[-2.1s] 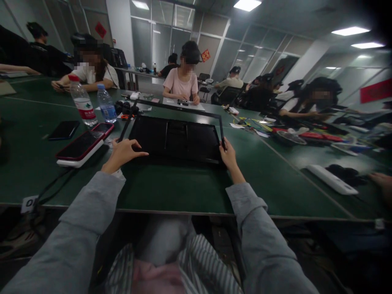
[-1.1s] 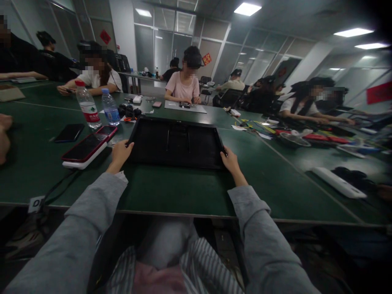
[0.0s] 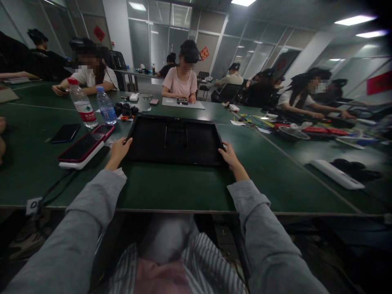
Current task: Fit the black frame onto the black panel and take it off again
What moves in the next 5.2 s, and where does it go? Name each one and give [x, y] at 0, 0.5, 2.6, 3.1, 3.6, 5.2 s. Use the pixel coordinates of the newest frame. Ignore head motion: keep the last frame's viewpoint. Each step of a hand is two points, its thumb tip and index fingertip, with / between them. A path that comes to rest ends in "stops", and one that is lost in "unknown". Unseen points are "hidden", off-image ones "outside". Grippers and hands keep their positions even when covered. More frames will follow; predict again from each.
black rectangular bezel frame: [175, 140] [176, 142] [263, 119] [192, 124] [172, 140] [174, 140]
black plastic panel: [175, 140] [177, 143] [275, 149] stops
left hand: [131, 139]/[130, 140] [133, 139]/[130, 140] [122, 139]/[119, 140] [131, 136]/[120, 128] [127, 142]/[126, 140] [148, 152]/[140, 150]
right hand: [217, 148]/[220, 141] [218, 144]/[220, 138] [256, 144]/[274, 133] [231, 137]/[242, 127] unknown

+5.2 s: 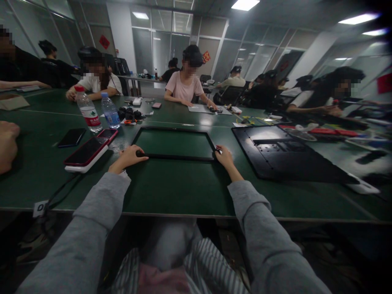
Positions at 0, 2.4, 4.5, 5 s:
black rectangular bezel frame: [176, 144] [181, 115] [184, 141] [184, 142]
black plastic panel: [280, 152] [185, 142] stops
left hand: [150, 156]/[143, 154] [145, 142]/[138, 142] [140, 145]/[139, 142] [141, 144]/[140, 143]
right hand: [216, 152]/[215, 146] [229, 145]/[227, 142] unknown

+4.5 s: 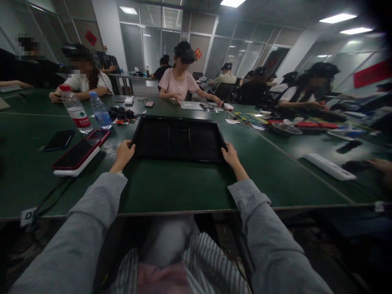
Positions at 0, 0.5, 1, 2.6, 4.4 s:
black rectangular bezel frame: [178, 139] [178, 140] hidden hidden [169, 145]
black plastic panel: [179, 139] [179, 140] hidden [269, 145] [269, 145]
left hand: [134, 145]/[133, 142] [135, 144]/[133, 143] [130, 143]/[129, 141] [124, 142]/[122, 144] [137, 145]/[134, 139]

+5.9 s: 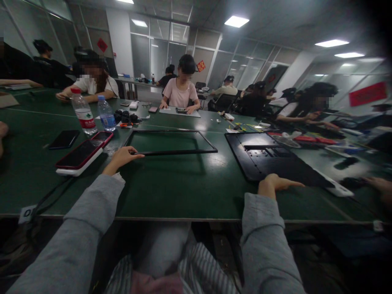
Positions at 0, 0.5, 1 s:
black rectangular bezel frame: [170, 142] [176, 132] [178, 134]
black plastic panel: [268, 158] [244, 148] [181, 142]
right hand: [270, 168]/[288, 170] [246, 152]/[248, 146] [228, 145]/[228, 144]

